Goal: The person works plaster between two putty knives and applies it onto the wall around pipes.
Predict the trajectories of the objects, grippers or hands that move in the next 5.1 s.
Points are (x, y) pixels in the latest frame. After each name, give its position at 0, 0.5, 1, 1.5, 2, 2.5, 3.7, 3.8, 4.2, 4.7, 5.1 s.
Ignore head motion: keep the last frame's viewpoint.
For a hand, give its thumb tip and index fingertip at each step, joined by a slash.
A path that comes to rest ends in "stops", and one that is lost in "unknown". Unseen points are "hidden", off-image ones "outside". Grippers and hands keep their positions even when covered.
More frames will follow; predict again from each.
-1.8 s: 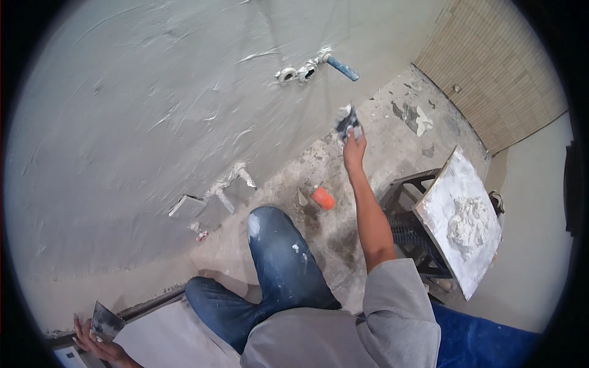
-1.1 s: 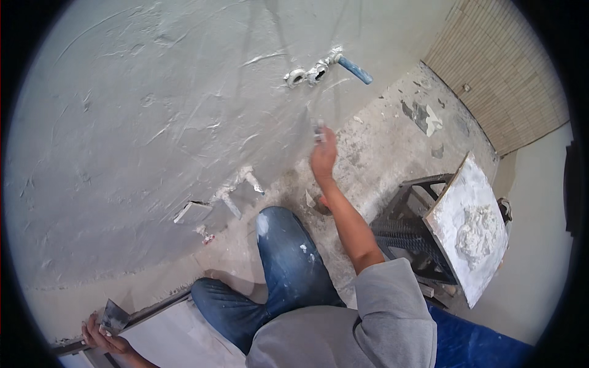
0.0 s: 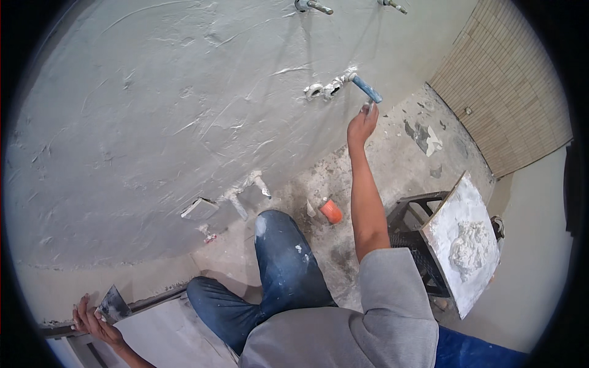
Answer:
wide metal putty knife: (368, 109) (350, 135) (315, 128) (328, 152) (348, 117) (370, 111) (366, 106) (341, 116) (298, 170) (356, 90) (372, 106)
right hand: (363, 108)/(371, 99) (345, 138)/(352, 128) (310, 129)/(323, 122) (327, 159)/(330, 151) (344, 121)/(353, 115) (367, 114)/(373, 109) (363, 106)/(371, 100) (334, 120)/(346, 111) (297, 173)/(302, 161) (353, 97)/(364, 88) (370, 114)/(375, 101)

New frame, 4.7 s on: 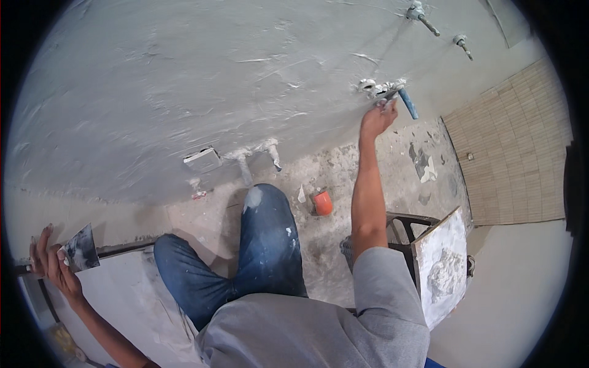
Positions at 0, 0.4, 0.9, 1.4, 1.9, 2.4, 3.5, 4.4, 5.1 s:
wide metal putty knife: (80, 249) (79, 254) (80, 252) (79, 252) (80, 250) (80, 253) (83, 249) (83, 251) (92, 252)
wide metal putty knife: (387, 98) (397, 118) (370, 107) (403, 111) (367, 134) (374, 105) (361, 135) (343, 124) (300, 79)
left hand: (57, 253)/(57, 247) (57, 257)/(58, 254) (56, 255)/(59, 252) (55, 253)/(55, 248) (57, 251)/(57, 250) (57, 256)/(57, 251) (58, 251)/(60, 252) (57, 253)/(60, 252) (68, 256)/(72, 250)
right hand: (383, 103)/(395, 99) (393, 123)/(401, 114) (363, 118)/(375, 104) (397, 109)/(409, 101) (362, 138)/(372, 125) (367, 117)/(380, 104) (360, 142)/(358, 134) (338, 123)/(349, 119) (295, 80)/(304, 83)

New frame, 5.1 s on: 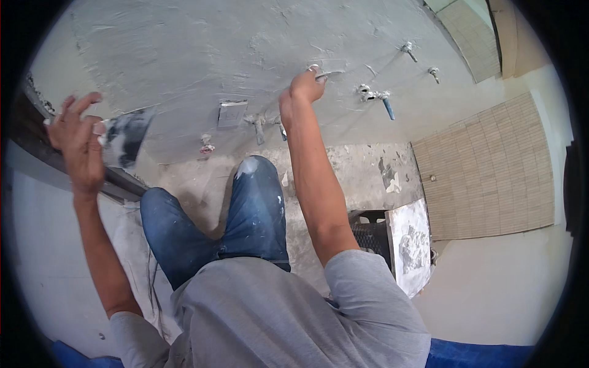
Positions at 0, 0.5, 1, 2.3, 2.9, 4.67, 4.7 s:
wide metal putty knife: (124, 138) (200, 165) (182, 177) (194, 190) stops
wide metal putty knife: (322, 75) (272, 132) (225, 154) (405, 274) (401, 284) (415, 273) (410, 277)
left hand: (95, 129)/(98, 130) (173, 167)/(179, 156) (158, 183)/(161, 167) (181, 184)/(191, 181) stops
right hand: (320, 74)/(322, 79) (274, 159)/(276, 141) (249, 173)/(224, 161) (412, 288)/(412, 273) (411, 294)/(408, 280) (412, 289)/(411, 274) (407, 292)/(406, 277)

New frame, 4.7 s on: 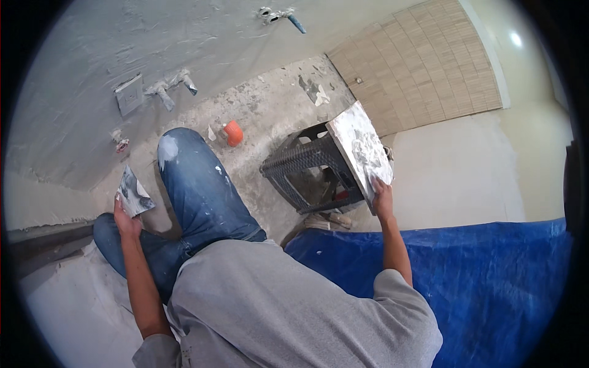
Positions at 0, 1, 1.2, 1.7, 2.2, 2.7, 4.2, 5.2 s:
wide metal putty knife: (133, 194) (132, 195) (133, 194) (133, 197) (190, 154) (123, 161) (89, 198) (104, 215)
wide metal putty knife: (377, 177) (391, 188) (382, 199) (380, 175) (396, 123) (164, 147) (123, 181) (144, 160)
left hand: (118, 196)/(124, 186) (116, 197)/(123, 186) (117, 196)/(124, 186) (119, 198)/(125, 188) (164, 151)/(173, 140) (108, 179)/(109, 161) (77, 224)/(73, 211) (80, 223)/(83, 197)
right hand: (380, 192)/(373, 178) (399, 189)/(395, 185) (390, 199)/(386, 195) (385, 181)/(384, 177) (400, 131)/(404, 132) (194, 154)/(182, 154) (139, 171)/(127, 160) (151, 155)/(137, 155)

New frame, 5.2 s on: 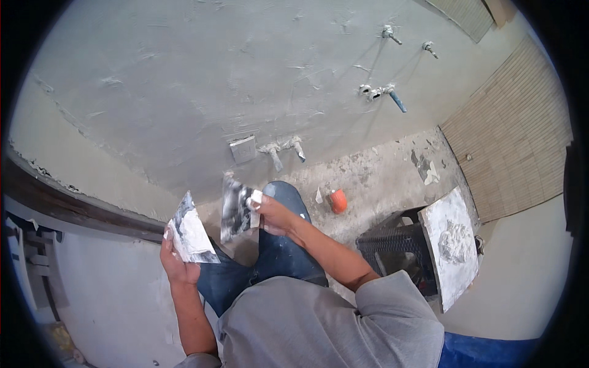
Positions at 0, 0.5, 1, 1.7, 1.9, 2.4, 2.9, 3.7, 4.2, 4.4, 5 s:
wide metal putty knife: (191, 234) (210, 217) (206, 232) (200, 222) (203, 226) (188, 238) (192, 243) (205, 245) (199, 251) (199, 251) (203, 254)
wide metal putty knife: (239, 207) (246, 203) (218, 222) (261, 195) (278, 180) (367, 130) (370, 123) (333, 128) (358, 113) (338, 107) (361, 107)
left hand: (170, 230)/(180, 214) (185, 210)/(196, 199) (186, 216)/(198, 211) (177, 214)/(188, 205) (182, 220)/(193, 208) (170, 232)/(180, 224) (175, 237)/(185, 230) (188, 238)/(197, 228) (182, 244)/(191, 235) stops
right hand: (246, 206)/(235, 201) (269, 220)/(255, 210) (253, 247)/(231, 238) (285, 183)/(261, 187) (304, 170)/(276, 166) (370, 136)/(369, 131) (369, 130)/(372, 126) (329, 132)/(337, 123) (354, 113)/(355, 114) (336, 108)/(342, 108) (355, 116)/(365, 107)

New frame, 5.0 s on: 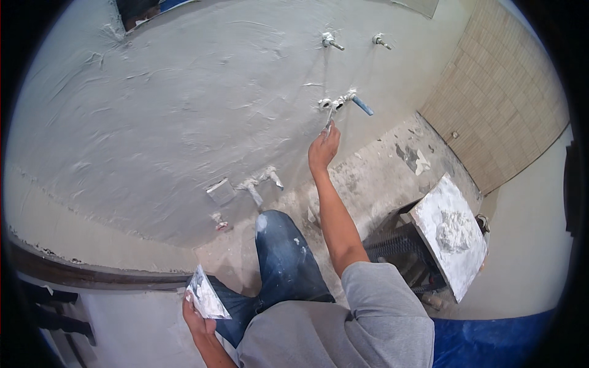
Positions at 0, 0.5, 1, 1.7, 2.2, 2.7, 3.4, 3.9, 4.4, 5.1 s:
wide metal putty knife: (206, 296) (208, 296) (211, 294) (216, 295) (219, 297) (219, 296) (219, 297) (216, 299) (218, 293) (225, 292)
wide metal putty knife: (329, 121) (317, 125) (330, 133) (330, 142) (312, 151) (330, 131) (304, 85) (339, 151) (314, 141) (297, 69)
left hand: (187, 293)/(194, 282) (190, 292)/(197, 281) (194, 290)/(200, 279) (196, 289)/(205, 278) (199, 292)/(206, 282) (200, 293)/(207, 283) (199, 291)/(209, 282) (197, 295)/(204, 285) (200, 287)/(207, 278) (204, 286)/(212, 277)
right hand: (324, 132)/(332, 121) (313, 136)/(321, 122) (323, 145)/(333, 133) (327, 153)/(333, 141) (309, 158)/(317, 144) (324, 138)/(334, 128) (290, 89)/(305, 82) (335, 156)/(338, 148) (315, 137)/(311, 131) (299, 63)/(294, 59)

